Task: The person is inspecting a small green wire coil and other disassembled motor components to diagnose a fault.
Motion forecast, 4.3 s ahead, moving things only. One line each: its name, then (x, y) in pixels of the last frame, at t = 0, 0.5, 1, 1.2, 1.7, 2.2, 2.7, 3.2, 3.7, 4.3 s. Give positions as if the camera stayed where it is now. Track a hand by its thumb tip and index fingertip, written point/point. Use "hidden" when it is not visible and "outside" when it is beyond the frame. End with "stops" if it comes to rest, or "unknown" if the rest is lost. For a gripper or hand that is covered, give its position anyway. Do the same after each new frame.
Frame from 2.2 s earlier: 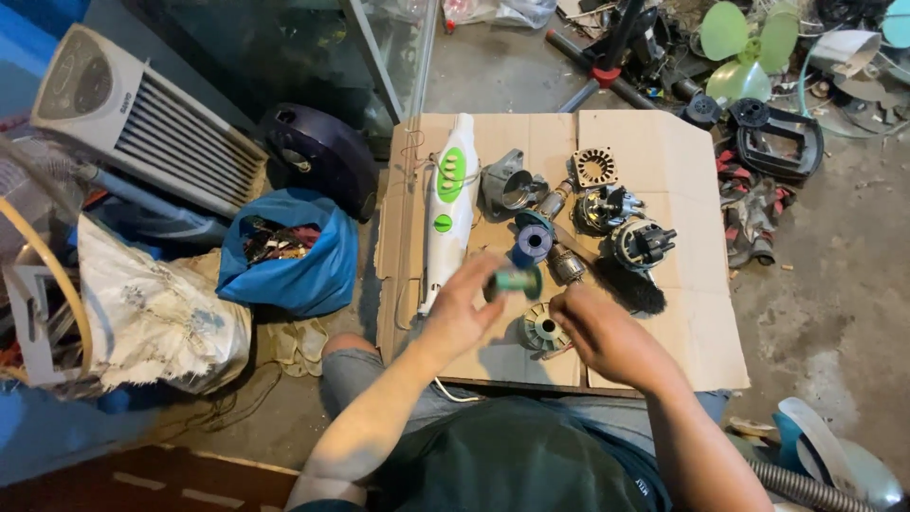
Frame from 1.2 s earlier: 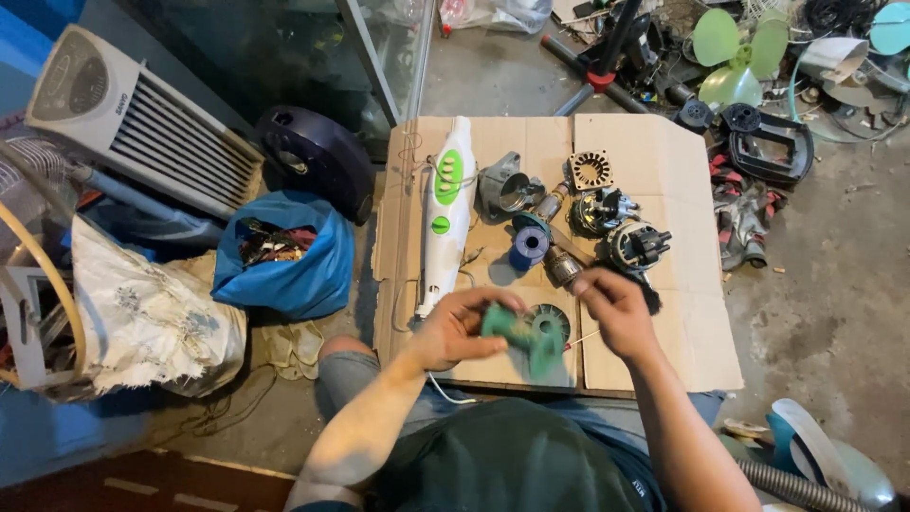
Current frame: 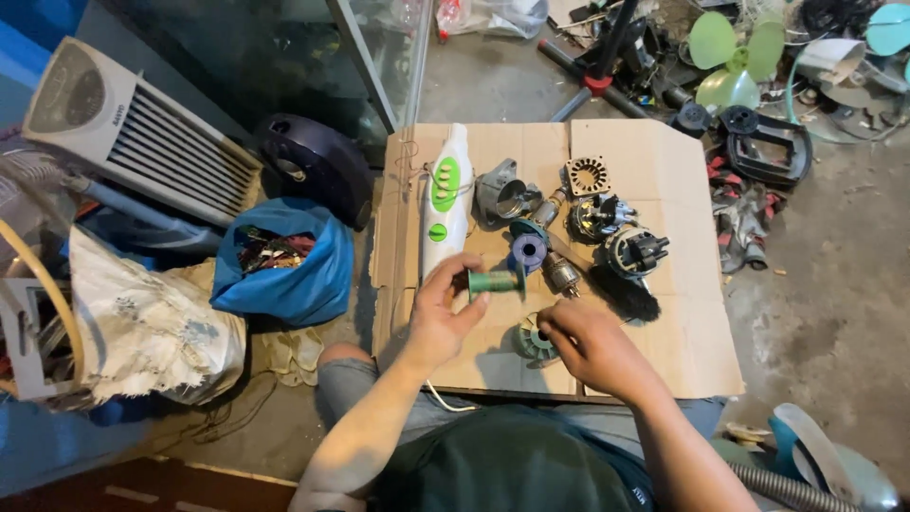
green spool of copper wire: (495, 282) (510, 338) (510, 326) (507, 299) (504, 300) (504, 305) (505, 312) (521, 327) (521, 337) (519, 321)
left hand: (491, 297)/(481, 263) (496, 355)/(501, 310) (504, 341)/(503, 298) (502, 314)/(500, 281) (498, 316)/(493, 276) (506, 322)/(497, 285) (503, 331)/(493, 292) (512, 342)/(513, 304) (505, 349)/(514, 312) (503, 332)/(512, 301)
right hand: (548, 330)/(543, 327) (558, 301)/(558, 294) (553, 321)/(549, 317) (544, 347)/(540, 347) (546, 331)/(544, 332) (542, 329)/(540, 337) (548, 321)/(547, 327) (557, 311)/(554, 310) (550, 322)/(551, 328) (544, 294)/(547, 294)

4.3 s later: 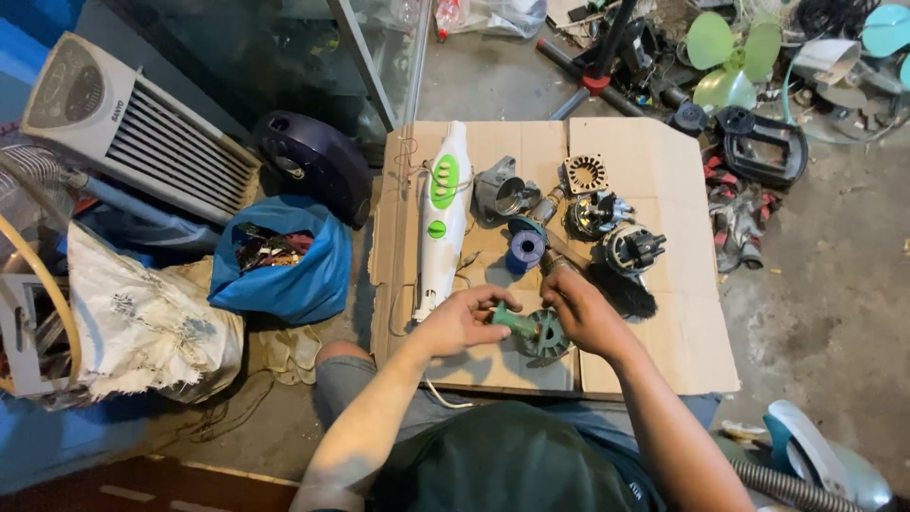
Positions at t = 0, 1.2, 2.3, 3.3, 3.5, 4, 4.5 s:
green spool of copper wire: (518, 323) (511, 323) (510, 326) (517, 334) (513, 335) (524, 345) (499, 316)
left hand: (502, 333)/(511, 303) (500, 336)/(514, 303) (502, 341)/(499, 303) (504, 343)/(518, 310) (505, 348)/(504, 306) (507, 352)/(515, 315) (491, 332)/(500, 299)
right hand: (542, 295)/(545, 296) (572, 302)/(566, 299) (549, 321)/(543, 316) (561, 319)/(556, 322) (556, 318)/(546, 322) (556, 321)/(555, 321) (546, 327)/(546, 329)

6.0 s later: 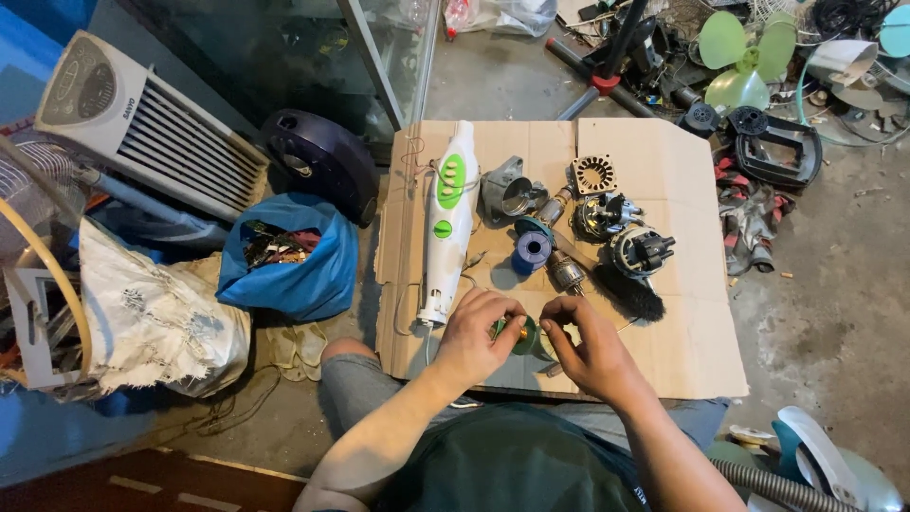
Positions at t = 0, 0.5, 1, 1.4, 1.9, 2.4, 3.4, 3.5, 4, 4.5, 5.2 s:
green spool of copper wire: (515, 333) (518, 337) (521, 351) (522, 343) (520, 337) (526, 346) (534, 345) (533, 345) (532, 357) (527, 336) (521, 318)
left hand: (524, 316)/(525, 316) (530, 319)/(533, 317) (533, 325)/(534, 323) (526, 316)/(527, 316) (531, 321)/(532, 324) (533, 324)/(537, 330) (541, 328)/(546, 328) (538, 327)/(541, 327) (537, 332)/(539, 336) (536, 338)/(523, 320) (525, 325)/(520, 311)
right hand: (543, 325)/(543, 310) (543, 325)/(551, 310) (544, 325)/(543, 322) (557, 320)/(553, 321) (541, 331)/(543, 334) (549, 332)/(560, 336) (556, 319)/(554, 323) (556, 320)/(551, 320) (564, 326)/(563, 297) (565, 312)/(568, 287) (559, 321)/(555, 319)

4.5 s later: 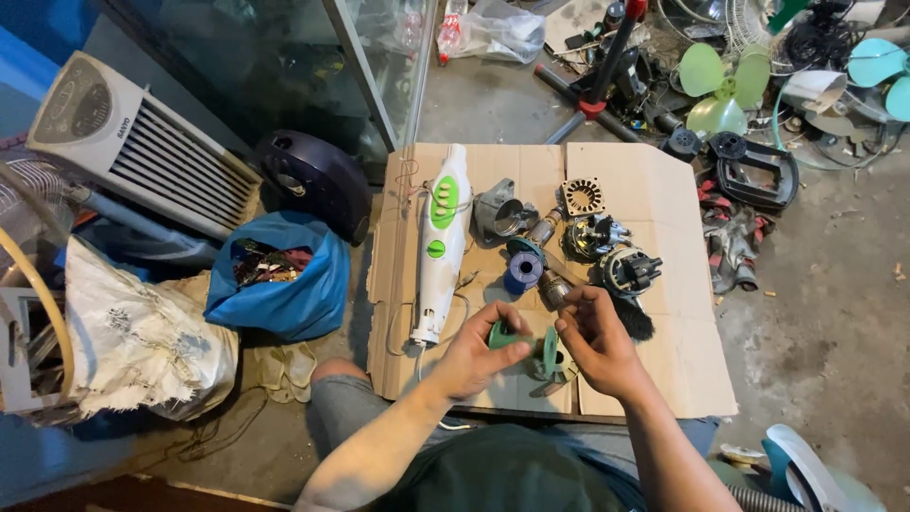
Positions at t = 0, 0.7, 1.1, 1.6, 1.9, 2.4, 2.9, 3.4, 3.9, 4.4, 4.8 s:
green spool of copper wire: (523, 346) (518, 328) (519, 335) (515, 334) (506, 325) (518, 346) (509, 335) (519, 338) (512, 342) (513, 338) (517, 346)
left hand: (533, 347)/(519, 330) (521, 335)/(517, 321) (521, 350)/(500, 332) (515, 348)/(511, 327) (506, 338)/(478, 323) (516, 360)/(497, 339) (507, 347)/(501, 326) (521, 352)/(508, 334) (524, 349)/(518, 332) (537, 349)/(532, 325) (541, 357)/(535, 333)
right hand: (561, 323)/(563, 298) (555, 331)/(551, 329) (547, 327)/(544, 326) (563, 318)/(559, 316) (547, 325)/(542, 326) (549, 327)/(546, 333) (550, 324)/(552, 323) (552, 343)/(555, 344) (551, 328)/(550, 334) (544, 325)/(540, 330) (538, 314)/(535, 321)

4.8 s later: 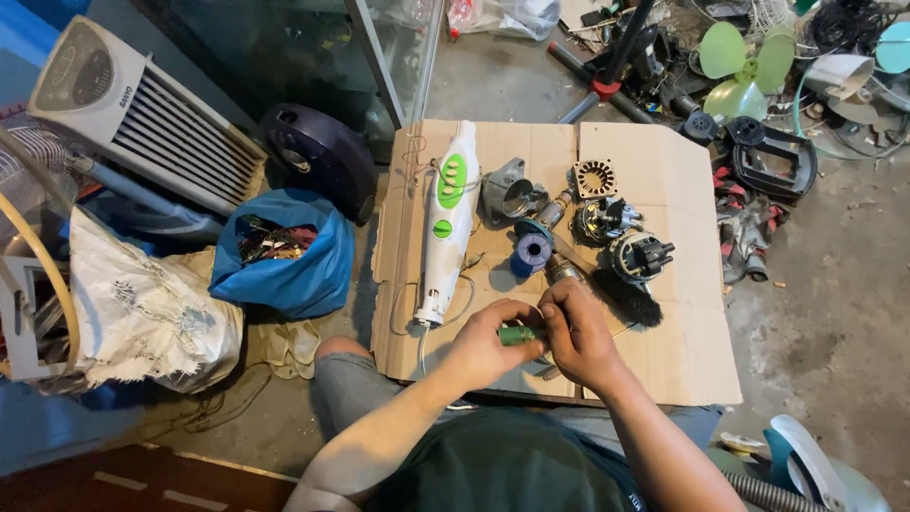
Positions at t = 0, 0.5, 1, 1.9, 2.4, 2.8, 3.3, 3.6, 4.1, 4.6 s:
green spool of copper wire: (520, 336) (527, 349) (530, 346) (505, 325) (504, 327) (504, 327) (508, 327) (505, 324) (512, 332) (512, 331)
left hand: (545, 348)/(539, 323) (535, 361)/(544, 337) (544, 334)/(544, 330) (529, 317)/(525, 316) (526, 313)/(526, 313) (528, 313)/(527, 315) (533, 313)/(530, 315) (530, 310)/(528, 312) (540, 316)/(538, 319) (537, 315)/(535, 321)
right hand: (543, 304)/(540, 311) (556, 296)/(549, 302) (557, 296)/(550, 298) (554, 315)/(551, 312) (552, 311)/(549, 314) (547, 315)/(545, 315) (538, 321)/(536, 323) (555, 313)/(544, 304) (539, 323)/(540, 321) (548, 326)/(545, 323)

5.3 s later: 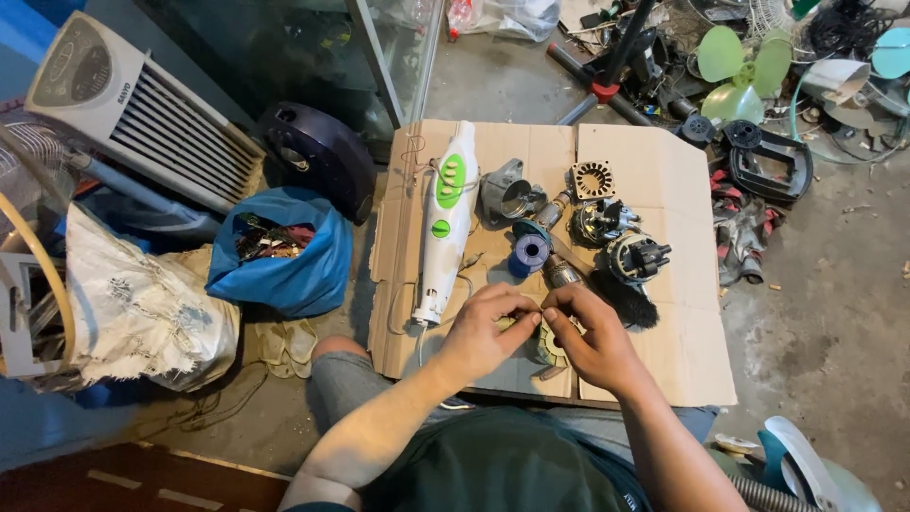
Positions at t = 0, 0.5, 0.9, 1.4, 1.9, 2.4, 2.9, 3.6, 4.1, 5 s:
green spool of copper wire: (508, 324) (502, 318) (503, 318) (505, 324) (502, 321) (504, 321) (503, 322) (505, 324) (511, 328) (526, 339)
right hand: (549, 312)/(545, 316) (539, 325)/(539, 313) (553, 313)/(551, 317) (549, 309)/(545, 308) (551, 316)/(561, 304) (547, 314)/(543, 311) (542, 313)/(540, 315) (541, 315)/(540, 312) (539, 318)/(541, 315) (554, 318)/(551, 324)

